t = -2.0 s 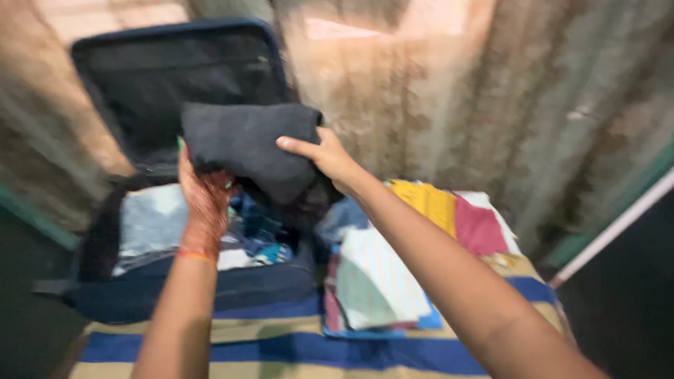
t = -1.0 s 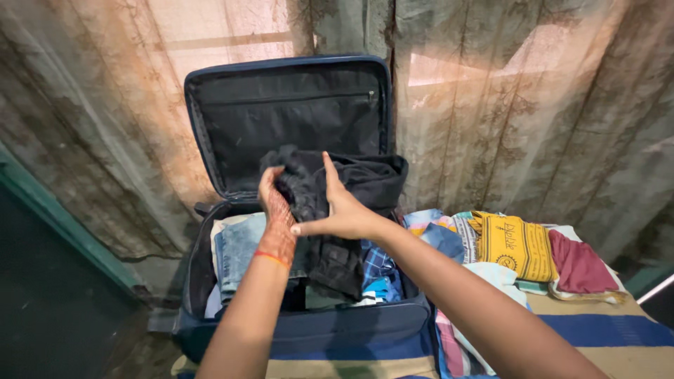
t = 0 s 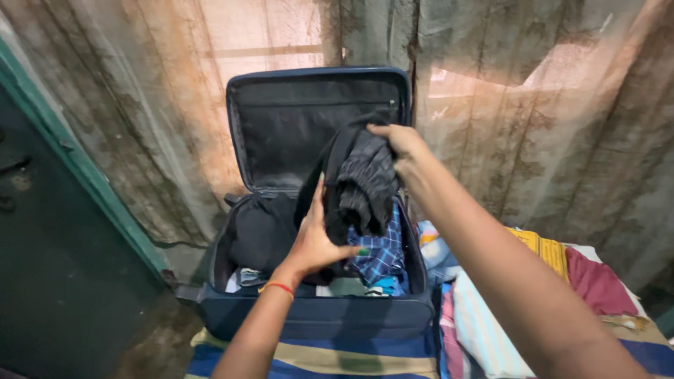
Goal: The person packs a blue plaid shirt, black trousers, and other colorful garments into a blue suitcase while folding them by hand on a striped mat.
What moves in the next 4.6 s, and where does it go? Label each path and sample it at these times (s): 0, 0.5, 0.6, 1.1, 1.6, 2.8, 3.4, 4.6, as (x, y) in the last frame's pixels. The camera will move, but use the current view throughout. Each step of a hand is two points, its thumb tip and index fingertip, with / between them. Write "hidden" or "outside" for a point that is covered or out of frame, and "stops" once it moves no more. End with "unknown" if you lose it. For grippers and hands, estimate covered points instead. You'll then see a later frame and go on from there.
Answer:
black cargo trousers: (332, 205) (339, 186) (341, 204) (303, 236) (315, 241) (294, 201) (337, 211) (298, 205)
left hand: (359, 252)/(316, 179) (311, 236)/(271, 199) (303, 238)/(264, 206) (259, 220)/(226, 221) (277, 215)/(246, 205) (189, 124)/(200, 120) (288, 183)/(286, 188) (234, 146)/(261, 148)
right hand: (369, 126)/(364, 131) (392, 102)/(387, 104) (386, 132)/(386, 118) (343, 237)/(345, 213) (342, 280)/(340, 249) (298, 141)/(312, 157) (336, 166)/(368, 158) (283, 180)/(294, 163)

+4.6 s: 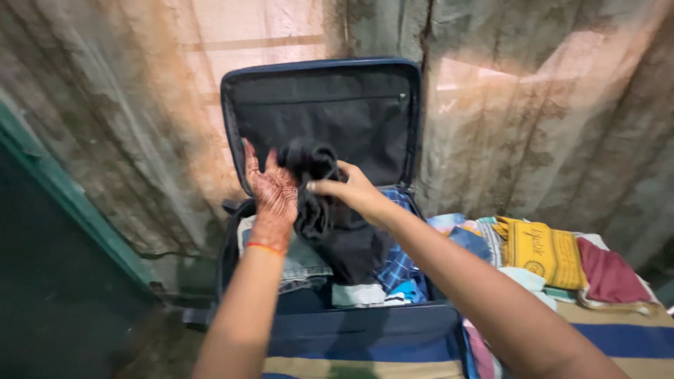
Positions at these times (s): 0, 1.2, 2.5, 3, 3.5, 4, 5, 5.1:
black cargo trousers: (332, 216) (302, 178) (291, 126) (304, 143) (299, 139) (323, 210) (320, 154) (311, 138)
left hand: (254, 150)/(280, 150) (181, 55)/(198, 37) (153, 43)/(126, 47) outside (151, 68)/(164, 60) (249, 111)/(269, 101) (295, 113)/(255, 93) (263, 75)/(234, 59)
right hand: (315, 189)/(323, 167) (340, 125)/(338, 96) (362, 72)/(366, 57) (313, 25)/(337, 10) (391, 42)/(398, 16) (350, 99)/(331, 87) (316, 48)/(332, 22) (317, 63)/(318, 15)

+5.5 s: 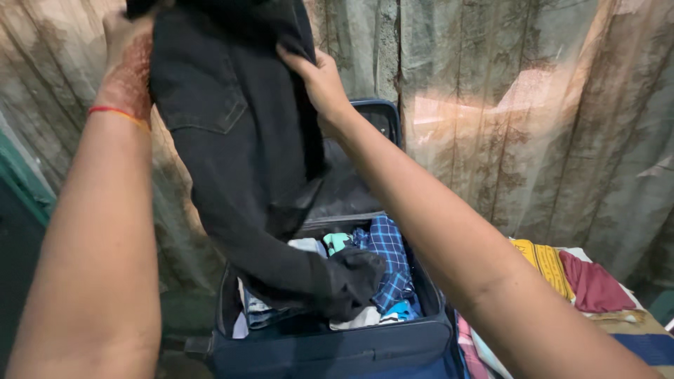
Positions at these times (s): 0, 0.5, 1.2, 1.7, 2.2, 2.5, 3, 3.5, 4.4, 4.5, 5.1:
black cargo trousers: (253, 147) (291, 185) (287, 189) (313, 189) (289, 221) (302, 188) (326, 216) (314, 207) (312, 215) (307, 199) (301, 209)
left hand: outside/(153, 0) (234, 113)/(245, 111) (195, 79)/(223, 79) (271, 141)/(271, 151) (228, 149)/(244, 149) (200, 140)/(226, 140) (268, 146)/(284, 151) (248, 137)/(231, 149) (285, 168)/(264, 137) (280, 149)/(255, 119) (288, 216)/(264, 195)
right hand: (284, 52)/(275, 52) (314, 52)/(318, 53) (297, 100)/(295, 95) (320, 58)/(330, 63) (300, 133)/(294, 145) (302, 143)/(310, 130) (344, 93)/(333, 103) (335, 119)/(337, 116) (323, 148)/(340, 112) (321, 129)/(348, 102) (322, 191)/(326, 185)

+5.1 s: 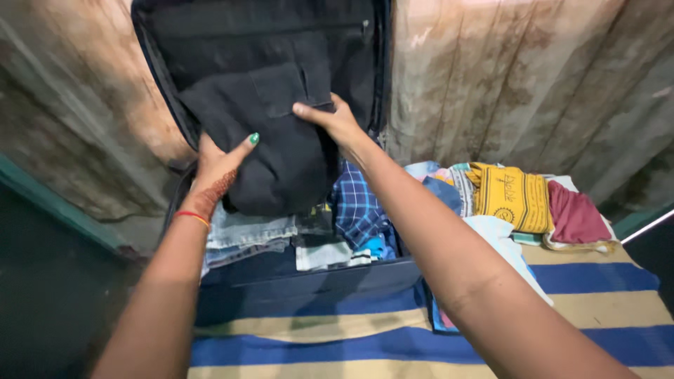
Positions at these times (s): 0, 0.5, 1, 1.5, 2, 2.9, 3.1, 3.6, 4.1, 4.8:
black cargo trousers: (272, 132) (286, 200) (286, 210) (285, 209) (293, 206) (325, 215) (320, 223) (335, 221) stops
left hand: (254, 141)/(220, 111) (254, 173)/(251, 173) (244, 184)/(236, 186) (245, 184)/(226, 185) (253, 178)/(240, 176) (280, 187)/(270, 200) (282, 186)/(275, 201) (294, 183)/(289, 166) (325, 188)/(314, 168) (319, 187)/(310, 169)
right hand: (298, 109)/(304, 98) (307, 168)/(328, 152) (289, 180)/(287, 160) (293, 182)/(329, 154) (313, 171)/(324, 155) (343, 165)/(361, 137) (342, 172)/(349, 151) (347, 176)/(357, 154) (331, 183)/(335, 161) (330, 182)/(334, 167)

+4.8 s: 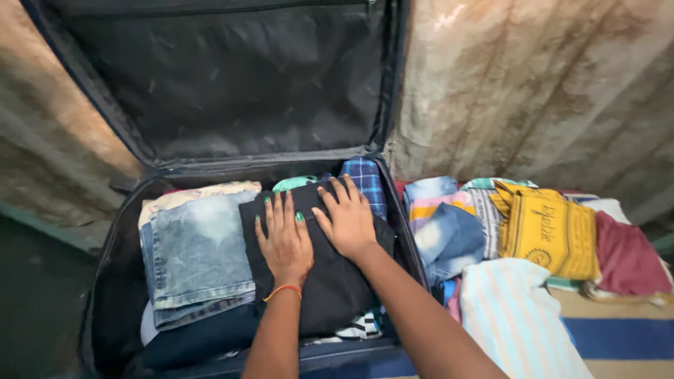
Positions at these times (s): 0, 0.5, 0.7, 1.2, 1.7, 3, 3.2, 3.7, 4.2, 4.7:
pale striped garment: (516, 321) (516, 321) (516, 321) (516, 321) (516, 321) (516, 331) (516, 331) (572, 320) (603, 334) (673, 314)
pink plaid shirt: (454, 303) (454, 303) (454, 303) (454, 303) (454, 303) (454, 303) (454, 303) (454, 303) (560, 364) (552, 358)
left hand: (299, 218)/(288, 192) (324, 263)/(292, 229) (336, 290)/(296, 247) (347, 299)/(296, 246) (350, 283)/(312, 256) (537, 313)/(485, 303) (527, 322)/(485, 317) (606, 316)/(574, 307) (575, 345)/(529, 317) (546, 357)/(517, 341)
right hand: (315, 211)/(321, 188) (320, 222)/(323, 193) (321, 267)/(329, 222) (341, 286)/(330, 233) (390, 286)/(376, 247) (540, 315)/(565, 286) (550, 322)/(560, 300) (647, 315)/(621, 301) (658, 338)/outside outside/(569, 303)

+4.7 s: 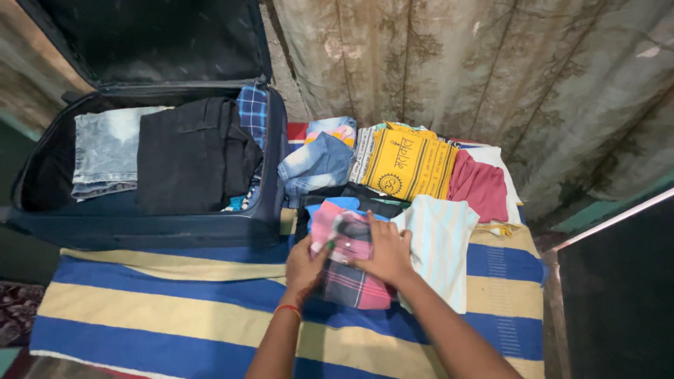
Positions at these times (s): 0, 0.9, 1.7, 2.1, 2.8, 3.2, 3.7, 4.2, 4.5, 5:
pink plaid shirt: (350, 255) (397, 240) (420, 242) (406, 236) (406, 236) (406, 236) (406, 236) (406, 236) (406, 236) hidden
bright blue garment: (337, 205) (337, 205) (359, 246) (343, 250) stops
dark navy trousers: (332, 196) (304, 225) (273, 232) (296, 207) (201, 162) outside outside outside outside outside
left hand: (333, 247)/(325, 239) (312, 246)/(301, 249) (301, 220)/(303, 216) (276, 169)/(283, 168) (218, 132)/(224, 134) (42, 116)/(81, 102) (134, 165)/(103, 144) (37, 139)/(25, 127) outside outside
right hand: (348, 266)/(372, 214) (364, 245)/(363, 217) (374, 253)/(378, 223) (284, 179)/(295, 143) (273, 111)/(269, 95) (176, 55)/(174, 62) (156, 150)/(178, 111) (77, 162)/(97, 102) (134, 129)/(178, 67) outside

